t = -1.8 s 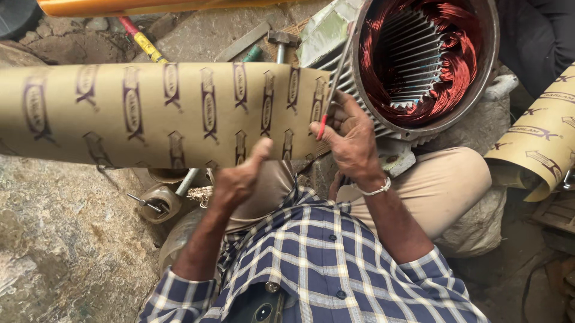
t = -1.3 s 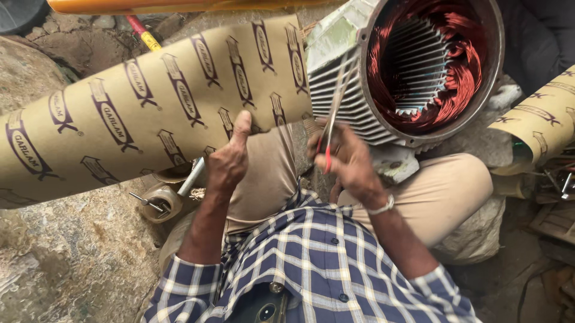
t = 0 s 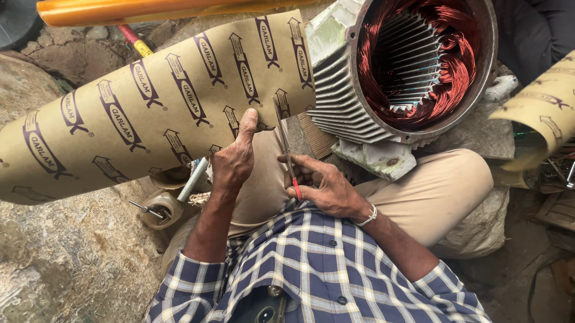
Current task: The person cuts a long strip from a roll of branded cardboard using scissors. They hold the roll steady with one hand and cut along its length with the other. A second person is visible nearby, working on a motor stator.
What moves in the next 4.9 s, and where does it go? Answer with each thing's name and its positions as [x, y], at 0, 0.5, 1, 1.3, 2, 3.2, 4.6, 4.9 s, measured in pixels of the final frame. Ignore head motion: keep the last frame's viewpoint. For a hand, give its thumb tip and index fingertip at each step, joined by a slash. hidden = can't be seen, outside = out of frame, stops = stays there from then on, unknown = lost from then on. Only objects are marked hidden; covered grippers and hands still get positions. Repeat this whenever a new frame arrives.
tan branded cardboard sheet: [162, 108] [166, 119] [178, 129] [184, 129] [183, 119] [249, 134] [168, 94] [159, 90]
red-handled scissors: [288, 160] [294, 156] [303, 159] [311, 160] [356, 140] [346, 126] [324, 115] [318, 145]
left hand: [254, 116]/[252, 116] [267, 130]/[267, 128] [279, 145]/[280, 145] [286, 155]/[287, 161] [293, 160]/[292, 159] [277, 161]/[275, 163] [237, 106]/[253, 113] [234, 99]/[237, 104]
right hand: [288, 195]/[281, 158] [292, 187]/[287, 151] [296, 181]/[293, 146] [303, 169]/[301, 134] [319, 140]/[316, 128] [324, 111]/[325, 112] [324, 146]/[319, 113] [321, 164]/[310, 139]

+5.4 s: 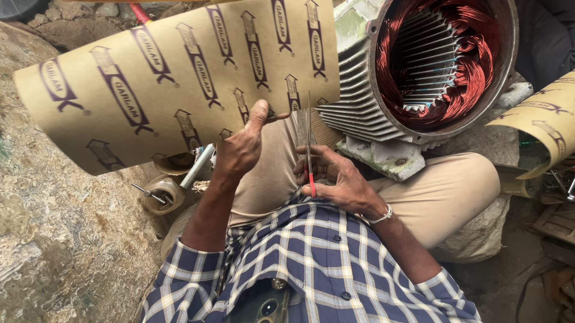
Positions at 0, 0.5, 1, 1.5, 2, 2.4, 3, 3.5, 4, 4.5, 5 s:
tan branded cardboard sheet: [184, 85] [187, 88] [188, 86] [203, 97] [204, 102] [212, 106] [209, 113] [227, 110] [190, 86] [202, 86] [201, 82]
red-handled scissors: [309, 157] [306, 154] [306, 151] [313, 153] [314, 155] [320, 161] [339, 112] [338, 106] [320, 146] [292, 157] [292, 155]
left hand: [263, 104]/[262, 110] [266, 108]/[265, 112] [268, 108]/[267, 112] [279, 122]/[279, 125] [282, 131]/[283, 142] [288, 138]/[294, 145] [288, 145]/[299, 153] [267, 140]/[265, 141] [245, 112]/[242, 110] [256, 113]/[252, 110] [256, 113]/[254, 112]
right hand: [305, 195]/[299, 152] [301, 191]/[296, 149] [302, 186]/[296, 147] [304, 181]/[301, 141] [303, 175]/[300, 144] [308, 168]/[308, 130] [319, 148]/[322, 114] [321, 132]/[329, 98] [308, 178]/[305, 141] [289, 193]/[282, 155] [289, 190]/[282, 155]

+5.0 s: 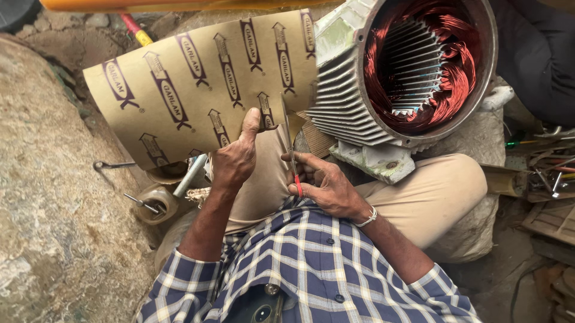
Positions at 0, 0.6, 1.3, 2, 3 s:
tan branded cardboard sheet: [202, 85] [222, 106] [231, 120] [237, 146] [284, 117]
red-handled scissors: [292, 157] [299, 160] [308, 165] [310, 166] [382, 107]
left hand: [256, 115]/[254, 115] [266, 137]/[263, 134] [279, 148]/[274, 144] [280, 173]/[275, 166] [245, 153]/[241, 122]
right hand: [289, 192]/[282, 157] [296, 188]/[291, 151] [302, 180]/[296, 145] [299, 179]/[303, 142] [335, 126]/[336, 107]

